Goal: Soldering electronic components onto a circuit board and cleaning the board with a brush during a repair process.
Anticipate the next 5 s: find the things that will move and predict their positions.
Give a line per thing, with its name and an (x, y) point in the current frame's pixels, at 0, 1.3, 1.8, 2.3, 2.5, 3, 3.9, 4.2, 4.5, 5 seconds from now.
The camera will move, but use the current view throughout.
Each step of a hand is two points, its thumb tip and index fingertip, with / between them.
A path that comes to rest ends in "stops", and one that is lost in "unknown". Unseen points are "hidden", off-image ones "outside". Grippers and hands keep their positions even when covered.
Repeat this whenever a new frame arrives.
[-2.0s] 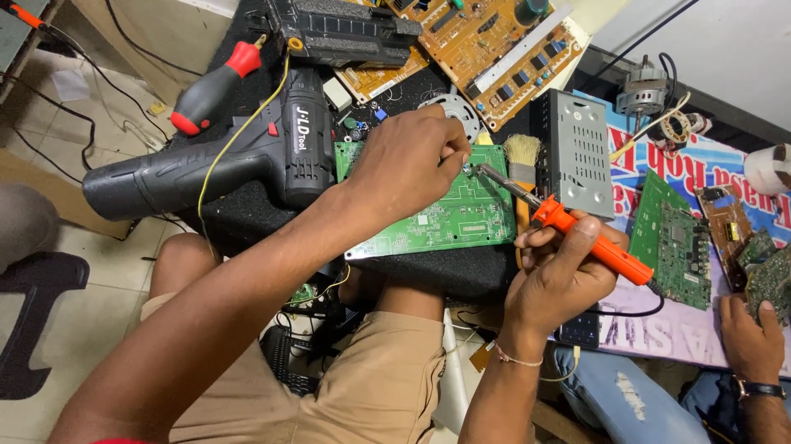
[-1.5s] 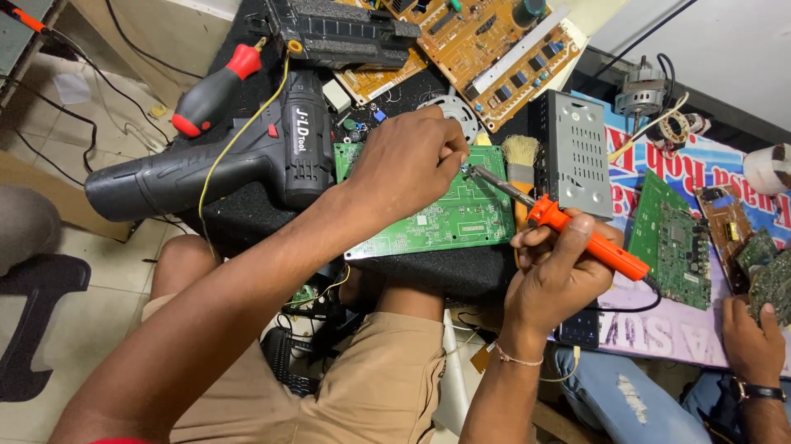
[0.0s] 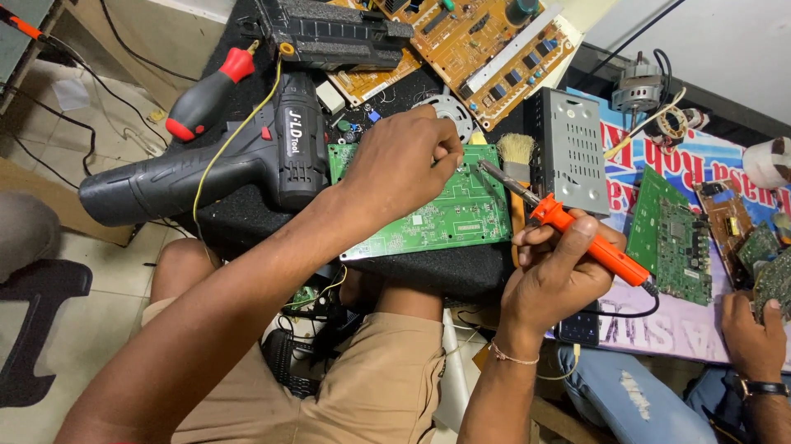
orange soldering iron: (562, 221) (549, 217) (551, 217) (550, 216) (548, 216) (549, 216) (553, 217) (577, 226) (583, 231) (585, 232)
left hand: (449, 160)/(449, 163) (446, 154)/(446, 157) (444, 153)/(446, 159) (444, 152)/(443, 158) (444, 152)/(443, 158) (445, 154)/(444, 157) (445, 154)/(446, 157) (437, 134)/(454, 133) (435, 168)/(461, 168) (437, 163)/(460, 165)
right hand: (589, 218)/(573, 214) (576, 213)/(561, 208) (579, 213)/(562, 209) (576, 212)/(561, 208) (575, 211)/(561, 207) (572, 212)/(560, 207) (578, 214)/(565, 211) (603, 230)/(588, 222) (610, 236)/(596, 227) (611, 236)/(597, 229)

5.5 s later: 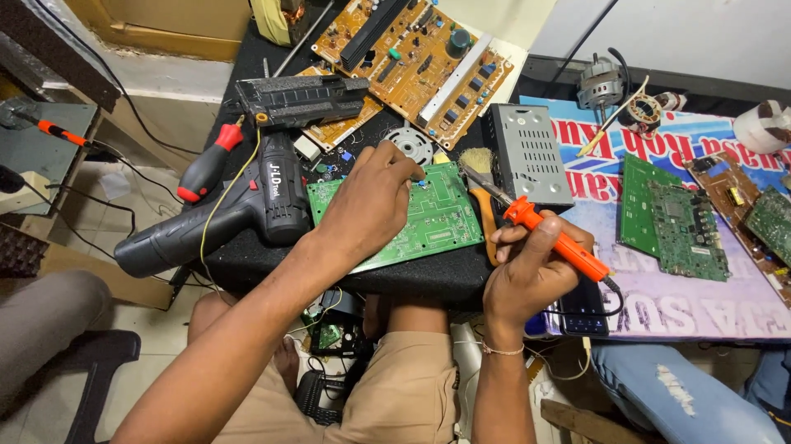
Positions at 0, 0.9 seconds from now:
left hand: (402, 183)/(417, 182) (403, 183)/(387, 163)

